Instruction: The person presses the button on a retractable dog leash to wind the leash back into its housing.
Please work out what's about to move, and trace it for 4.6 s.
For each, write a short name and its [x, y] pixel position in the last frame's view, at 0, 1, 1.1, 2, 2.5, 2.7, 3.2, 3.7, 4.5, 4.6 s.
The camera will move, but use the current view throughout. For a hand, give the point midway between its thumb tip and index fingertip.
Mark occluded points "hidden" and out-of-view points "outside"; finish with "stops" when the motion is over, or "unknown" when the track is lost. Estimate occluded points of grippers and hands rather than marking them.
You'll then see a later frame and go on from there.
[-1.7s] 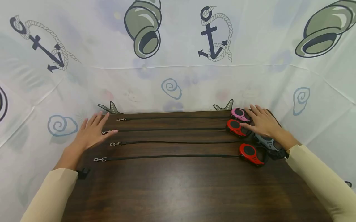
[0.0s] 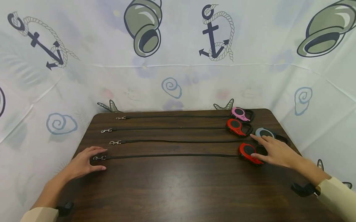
red retractable dog leash: [251, 154] [251, 154] [251, 154] [252, 154] [253, 154] [253, 153] [254, 149] [255, 147] [258, 141] [258, 140]
left hand: [103, 159] [102, 158] [102, 158] [103, 159] [102, 159] [101, 158] [101, 157] [101, 156] [98, 145] [98, 144]
right hand: [247, 146] [246, 157] [246, 157] [246, 156] [248, 156] [248, 155] [250, 149] [251, 145] [255, 137] [255, 135]

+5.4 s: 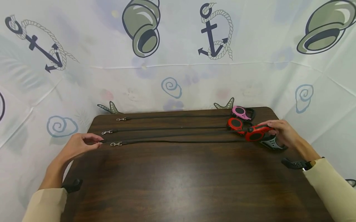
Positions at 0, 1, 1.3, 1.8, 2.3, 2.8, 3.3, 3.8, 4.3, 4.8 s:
red retractable dog leash: [259, 133] [259, 131] [257, 131] [255, 131] [252, 132] [250, 133] [246, 134] [243, 135] [239, 135] [234, 136]
left hand: [98, 143] [97, 142] [97, 142] [100, 140] [105, 139] [108, 139] [112, 139] [117, 138] [121, 138] [124, 139]
right hand: [257, 124] [257, 123] [254, 126] [251, 127] [247, 128] [246, 128] [243, 129] [239, 130] [235, 130] [231, 131]

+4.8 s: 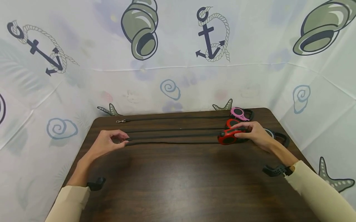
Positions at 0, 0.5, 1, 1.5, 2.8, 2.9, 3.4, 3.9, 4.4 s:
red retractable dog leash: [231, 136] [227, 136] [222, 138] [217, 139] [204, 139] [203, 139] [201, 140] [199, 140] [196, 140]
left hand: [123, 140] [127, 141] [132, 141] [137, 142] [146, 142] [147, 142] [151, 141] [157, 141] [163, 141]
right hand: [229, 132] [224, 132] [219, 133] [214, 134] [202, 135] [201, 135] [198, 135] [195, 136] [193, 136]

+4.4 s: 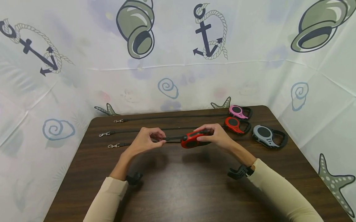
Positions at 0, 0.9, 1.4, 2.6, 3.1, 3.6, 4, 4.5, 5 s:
red retractable dog leash: [195, 139] [191, 140] [191, 141] [193, 153] [193, 154] stops
left hand: [161, 140] [168, 141] [170, 144] [176, 152] [177, 151] [177, 151] [177, 152] [172, 150] [162, 146]
right hand: [192, 135] [186, 136] [187, 137] [188, 144] [190, 147] [191, 148] [192, 148] [201, 143] [210, 144]

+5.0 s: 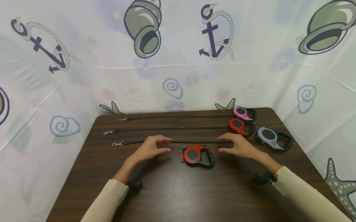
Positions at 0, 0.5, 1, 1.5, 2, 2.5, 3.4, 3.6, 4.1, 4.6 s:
left hand: [166, 146] [152, 143] [141, 142] [133, 141] [124, 141] [120, 142] stops
right hand: [214, 144] [225, 144] [240, 141] [253, 142] [264, 143] [269, 144] stops

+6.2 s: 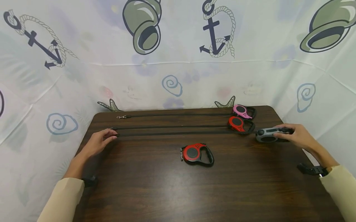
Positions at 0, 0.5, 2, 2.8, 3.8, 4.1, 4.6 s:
gray retractable dog leash: [272, 134] [272, 134] [268, 133] [263, 132] [255, 132] [251, 132] [245, 132]
left hand: [112, 136] [110, 135] [112, 134] [114, 133] [118, 132] [120, 132] [126, 132]
right hand: [269, 131] [273, 125] [269, 127] [263, 127] [254, 127] [250, 127] [244, 128]

